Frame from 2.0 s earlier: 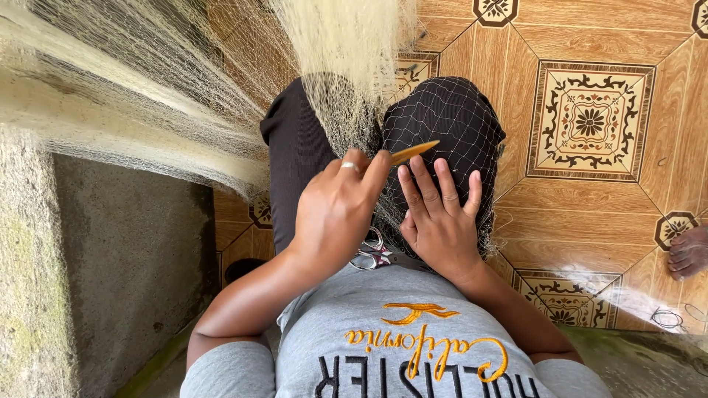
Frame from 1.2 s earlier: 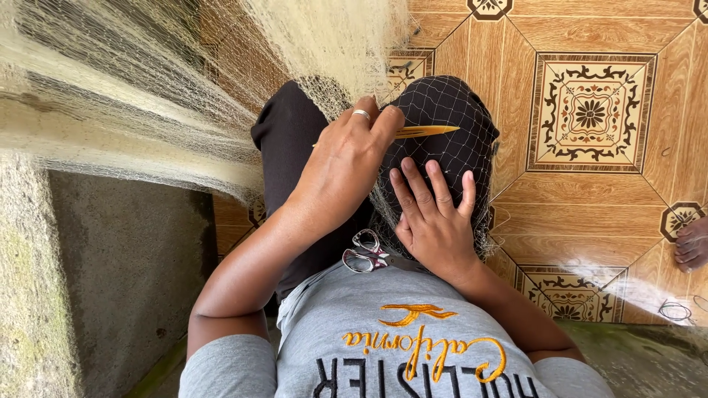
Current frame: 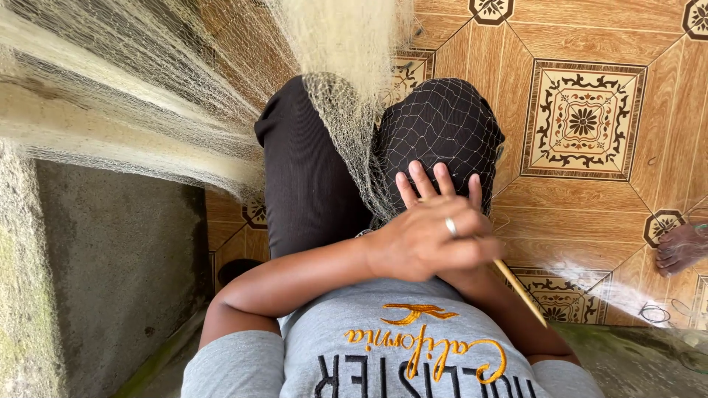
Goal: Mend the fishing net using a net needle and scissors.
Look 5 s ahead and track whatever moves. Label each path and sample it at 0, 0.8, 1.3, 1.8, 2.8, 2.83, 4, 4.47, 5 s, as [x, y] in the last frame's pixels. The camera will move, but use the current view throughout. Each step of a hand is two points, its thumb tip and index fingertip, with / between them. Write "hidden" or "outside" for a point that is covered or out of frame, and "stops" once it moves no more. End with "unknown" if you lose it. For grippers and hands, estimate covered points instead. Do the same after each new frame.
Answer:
orange net needle: [503, 269] [461, 213] [462, 226] [467, 225] [469, 227] [469, 227] [470, 227] [465, 229] [468, 287]
pale mesh fishing net: [352, 97] [359, 90] [367, 89] [371, 86] [382, 92] [382, 92] [381, 95] [378, 94] [375, 90]
left hand: [478, 256]/[494, 250] [454, 209]/[465, 202] [456, 225]/[461, 218] [461, 226]/[465, 216] [460, 218]/[470, 214] [460, 219]/[470, 214] [460, 219]/[469, 214] [459, 226]/[465, 218] [466, 274]/[478, 274]
right hand: [401, 215]/[397, 186] [500, 125]/[490, 110] [489, 120]/[489, 120] [502, 115]/[503, 112] [528, 117]/[531, 122] [528, 118]/[531, 122] [503, 137]/[489, 129] [488, 131]/[483, 125] [483, 129]/[480, 124]

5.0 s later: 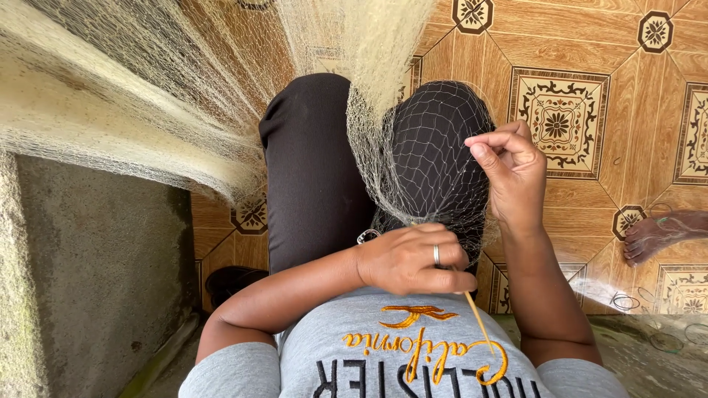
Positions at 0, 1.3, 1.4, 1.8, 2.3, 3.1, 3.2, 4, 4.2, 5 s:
orange net needle: [468, 297] [430, 274] [434, 277] [434, 289] [428, 231] [412, 163] [443, 139] [418, 138] [411, 173] [436, 200]
pale mesh fishing net: [371, 105] [359, 95] [360, 94] [358, 95] [356, 100] [349, 88] [349, 85] [306, 110] [283, 151] [342, 98]
left hand: [465, 285]/[476, 284] [426, 272]/[442, 273] [428, 276]/[442, 277] [431, 288]/[439, 291] [415, 229]/[426, 227] [426, 181]/[389, 167] [452, 157]/[416, 143] [399, 147]/[398, 153] [391, 178]/[391, 183] [425, 209]/[434, 182]
right hand: [474, 143]/[471, 139] [476, 148]/[466, 149] [476, 149]/[465, 149] [466, 152]/[464, 149] [464, 157]/[467, 159] [459, 171]/[463, 170] [459, 167]/[464, 168] [447, 165]/[452, 165] [443, 175]/[448, 175] [447, 177]/[449, 177]

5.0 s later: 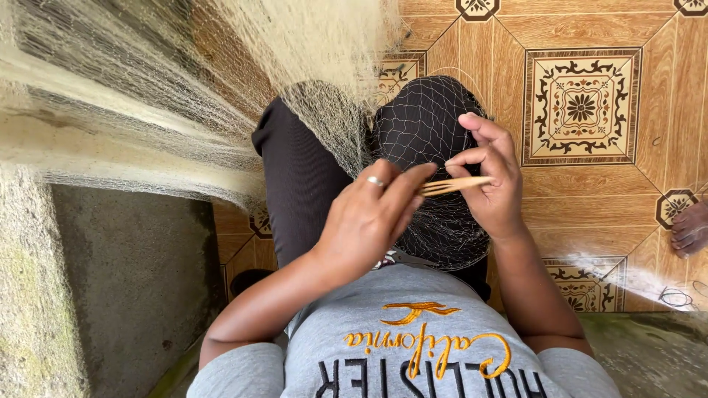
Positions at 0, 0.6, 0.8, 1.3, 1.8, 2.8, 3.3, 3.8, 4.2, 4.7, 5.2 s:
orange net needle: [431, 188] [402, 173] [407, 169] [443, 154] [477, 155] [486, 263] [427, 235] [425, 219] [424, 198] [371, 230] [394, 207]
left hand: [421, 197]/[428, 170] [388, 178]/[389, 172] [394, 177]/[395, 167] [428, 160]/[436, 142] [470, 155]/[475, 145] [482, 268]/[484, 260] [432, 222]/[433, 217] [428, 207]/[429, 202] [420, 196]/[411, 161] [378, 235]/[391, 224] [409, 219]/[404, 181]

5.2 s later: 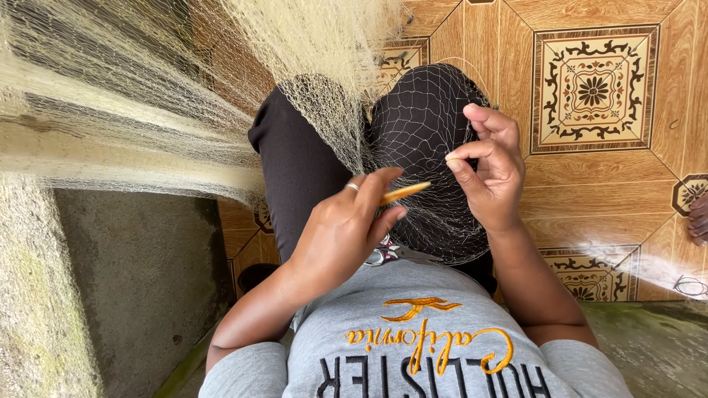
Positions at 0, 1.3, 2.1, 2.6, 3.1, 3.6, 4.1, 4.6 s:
orange net needle: [387, 198] [388, 195] [391, 180] [395, 199] [407, 203] [406, 214] [397, 175] [407, 162]
left hand: [403, 209]/[397, 170] [389, 193]/[402, 167] [384, 181]/[385, 177] [386, 201]/[389, 193] [394, 196]/[396, 198] [404, 203]/[410, 197] [386, 187]/[394, 168] [395, 166]/[401, 159]

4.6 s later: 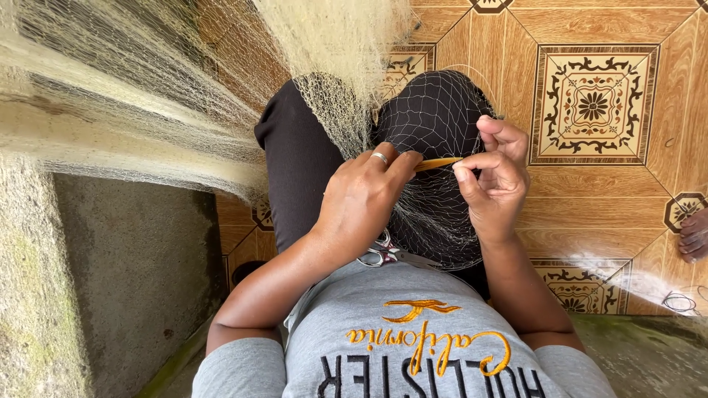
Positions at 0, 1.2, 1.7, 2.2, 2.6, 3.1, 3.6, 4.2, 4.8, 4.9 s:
orange net needle: [420, 166] [520, 213] [486, 289] [432, 239] [428, 237] [421, 232] [424, 231] [423, 235] [431, 230] [430, 230]
left hand: [408, 169]/[414, 162] [541, 218]/[536, 221] [489, 299]/[487, 287] [446, 223]/[441, 193] [444, 215]/[440, 187] [438, 206]/[436, 184] [438, 205]/[435, 185] [439, 207]/[432, 190] [447, 203]/[439, 185] [447, 201]/[439, 184]
right hand: [454, 167]/[461, 169] [460, 161]/[473, 144] [466, 166]/[470, 166] stops

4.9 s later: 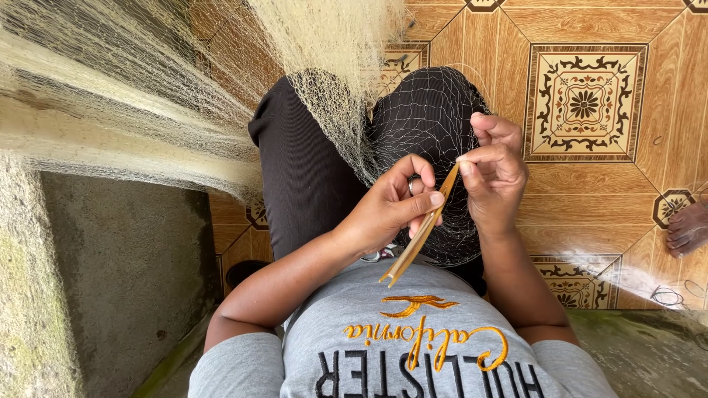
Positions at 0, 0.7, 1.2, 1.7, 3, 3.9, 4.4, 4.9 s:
orange net needle: [425, 228] [429, 217] [431, 226] [433, 216] [407, 176] [394, 236] stops
left hand: [442, 198]/[433, 182] [436, 185]/[425, 176] [443, 200]/[432, 188] [443, 194]/[431, 183] [409, 184]/[417, 172] [416, 239]/[415, 237] [420, 245]/[424, 240] [418, 234]/[425, 234]

